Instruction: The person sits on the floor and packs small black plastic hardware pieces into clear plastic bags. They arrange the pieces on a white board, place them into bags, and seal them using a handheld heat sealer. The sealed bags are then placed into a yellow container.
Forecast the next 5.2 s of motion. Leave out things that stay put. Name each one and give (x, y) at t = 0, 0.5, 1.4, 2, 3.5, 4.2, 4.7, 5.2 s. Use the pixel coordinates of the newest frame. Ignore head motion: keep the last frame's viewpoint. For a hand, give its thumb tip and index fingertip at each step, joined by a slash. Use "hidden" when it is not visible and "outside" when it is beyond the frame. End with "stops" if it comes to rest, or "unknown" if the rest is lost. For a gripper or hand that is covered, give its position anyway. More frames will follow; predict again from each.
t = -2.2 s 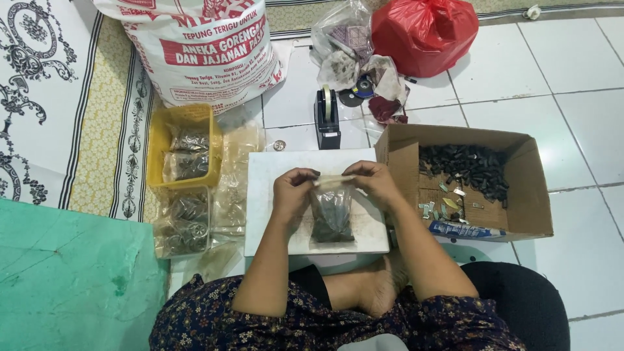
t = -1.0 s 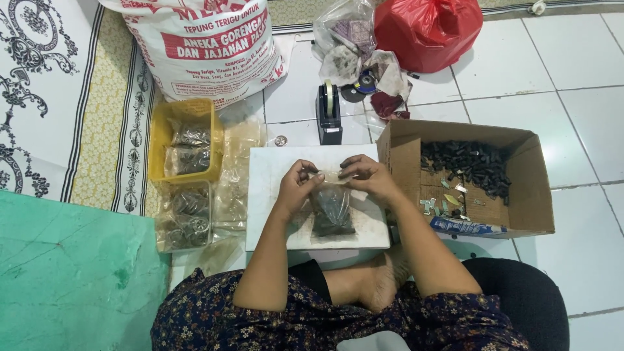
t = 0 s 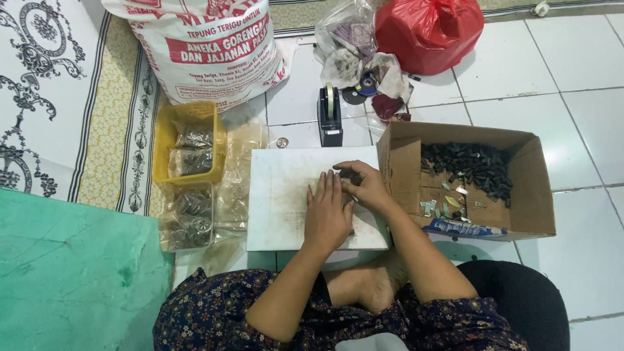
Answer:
clear plastic bag of black pieces: (338, 203) (337, 202) (335, 196) (336, 199) (338, 205) (337, 215) (339, 218) (340, 220)
left hand: (352, 201)/(339, 176) (347, 202)/(335, 177) (350, 204)/(337, 178) (350, 204)/(338, 179) (349, 199)/(325, 163) (328, 193)/(327, 183) (334, 194)/(331, 184) (336, 195)/(331, 183)
right hand: (337, 185)/(336, 166) (341, 185)/(336, 172) (340, 122)/(343, 123) (337, 121)/(345, 120) (344, 149)/(348, 152) (337, 196)/(341, 197) (338, 201)/(345, 205) (340, 205)/(350, 209)

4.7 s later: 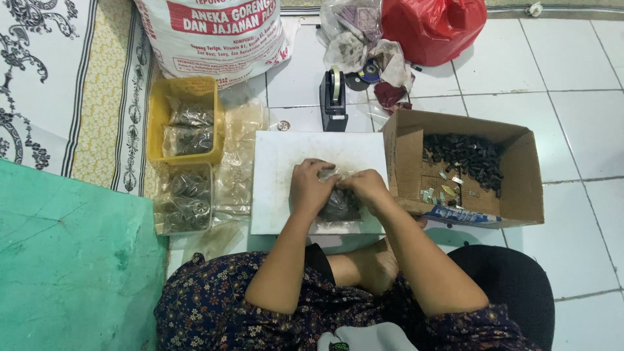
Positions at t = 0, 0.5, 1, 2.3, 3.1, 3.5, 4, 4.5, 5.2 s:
clear plastic bag of black pieces: (338, 203) (340, 204) (340, 203) (343, 193) (355, 194) (356, 190) (343, 195) (248, 152) (182, 115)
left hand: (336, 177)/(332, 168) (338, 179)/(333, 167) (341, 179)/(334, 163) (324, 180)/(312, 181) (355, 206)/(342, 186) (358, 212)/(341, 185) (348, 200)/(330, 182) (228, 151)/(213, 146) (164, 118)/(149, 116)
right hand: (338, 186)/(343, 189) (339, 189)/(349, 193) (346, 197)/(360, 187) (354, 192)/(366, 183) (370, 182)/(367, 181) (359, 206)/(361, 183) (353, 198)/(353, 189) (260, 146)/(263, 148) (201, 114)/(210, 109)

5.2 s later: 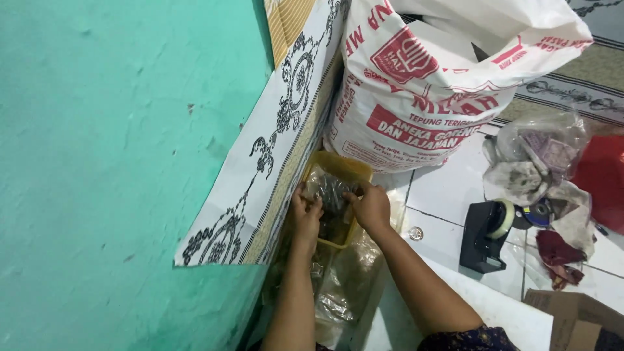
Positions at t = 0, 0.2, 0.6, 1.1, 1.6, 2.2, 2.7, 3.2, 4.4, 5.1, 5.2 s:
left hand: (319, 195)/(303, 183) (320, 205)/(310, 185) (319, 224)/(319, 200) (431, 269)/(439, 252) outside outside outside outside outside outside outside
right hand: (346, 195)/(355, 191) (341, 195)/(341, 189) (332, 210)/(329, 204) (434, 246)/(431, 235) outside outside outside outside outside outside outside

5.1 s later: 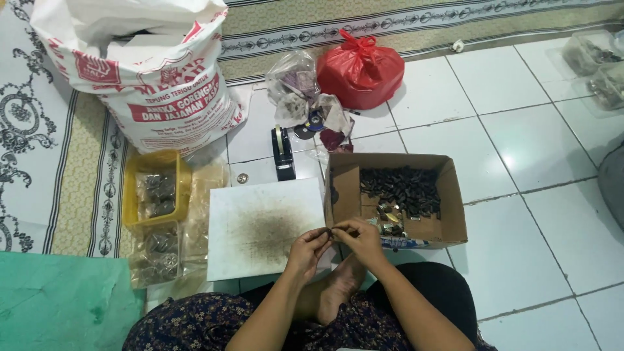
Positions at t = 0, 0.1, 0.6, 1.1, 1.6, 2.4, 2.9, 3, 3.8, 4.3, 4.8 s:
small black plastic piece: (330, 231) (327, 232) (325, 240) (317, 257) (315, 260) (304, 243) stops
left hand: (329, 233)/(328, 229) (326, 234)/(326, 231) (324, 241)/(324, 239) (317, 260)/(317, 254) (316, 263)/(315, 256) (301, 241)/(299, 238) (305, 240)/(301, 236) (303, 239)/(298, 235) (378, 219)/(381, 210) (381, 214)/(382, 208) (382, 212)/(379, 212)
right hand: (334, 230)/(333, 225) (332, 230)/(332, 225) (328, 237)/(330, 236) (321, 259)/(320, 256) (319, 261)/(318, 259) (309, 243)/(308, 238) (330, 228)/(325, 222) (348, 217)/(344, 209) (382, 206)/(386, 200) (390, 211)/(391, 206) (397, 202)/(396, 199)

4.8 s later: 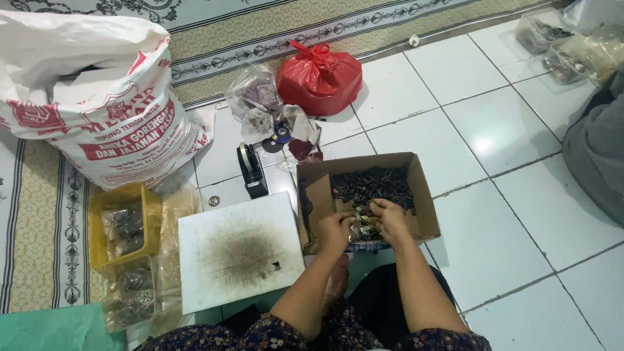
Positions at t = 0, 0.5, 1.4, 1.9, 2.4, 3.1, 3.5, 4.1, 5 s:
small black plastic piece: (357, 215) (317, 230) (287, 245) (276, 248) (267, 241) (276, 253) (279, 255) stops
left hand: (354, 217)/(351, 217) (314, 232)/(315, 226) (288, 247)/(289, 242) (277, 248)/(277, 245) (269, 241)/(269, 238) (272, 251)/(272, 247) (272, 249)/(272, 244) (353, 216)/(354, 211) (357, 215)/(360, 211)
right hand: (368, 204)/(368, 200) (321, 228)/(325, 215) (291, 247)/(286, 244) (279, 252)/(277, 244) (269, 245)/(270, 236) (282, 251)/(280, 248) (287, 252)/(284, 247) (370, 210)/(369, 204) (365, 212)/(367, 212)

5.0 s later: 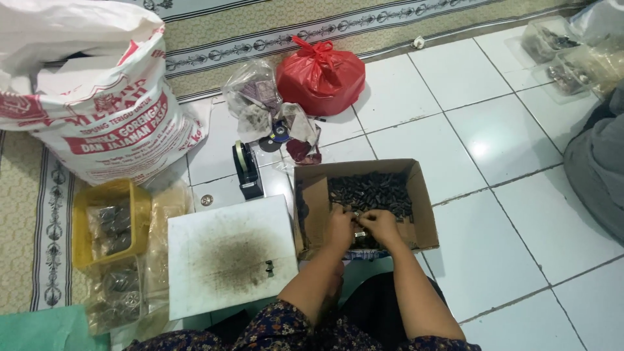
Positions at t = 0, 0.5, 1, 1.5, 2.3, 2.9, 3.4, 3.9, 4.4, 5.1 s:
small black plastic piece: (355, 215) (352, 217) (334, 219) (274, 235) (270, 247) (272, 242) (275, 251) (273, 253) stops
left hand: (350, 222)/(353, 218) (348, 221)/(348, 220) (327, 225)/(324, 221) (273, 247)/(267, 241) (265, 256)/(262, 250) (267, 254)/(265, 244) (264, 252)/(263, 243) (273, 232)/(274, 219) (353, 228)/(351, 232) (350, 220)/(354, 210)
right hand: (358, 220)/(360, 219) (352, 219)/(353, 219) (342, 214)/(340, 213) (273, 230)/(273, 228) (267, 248)/(265, 245) (270, 249)/(270, 241) (276, 251)/(273, 247) (295, 242)/(290, 234) (367, 219)/(363, 213) (353, 220)/(353, 213)

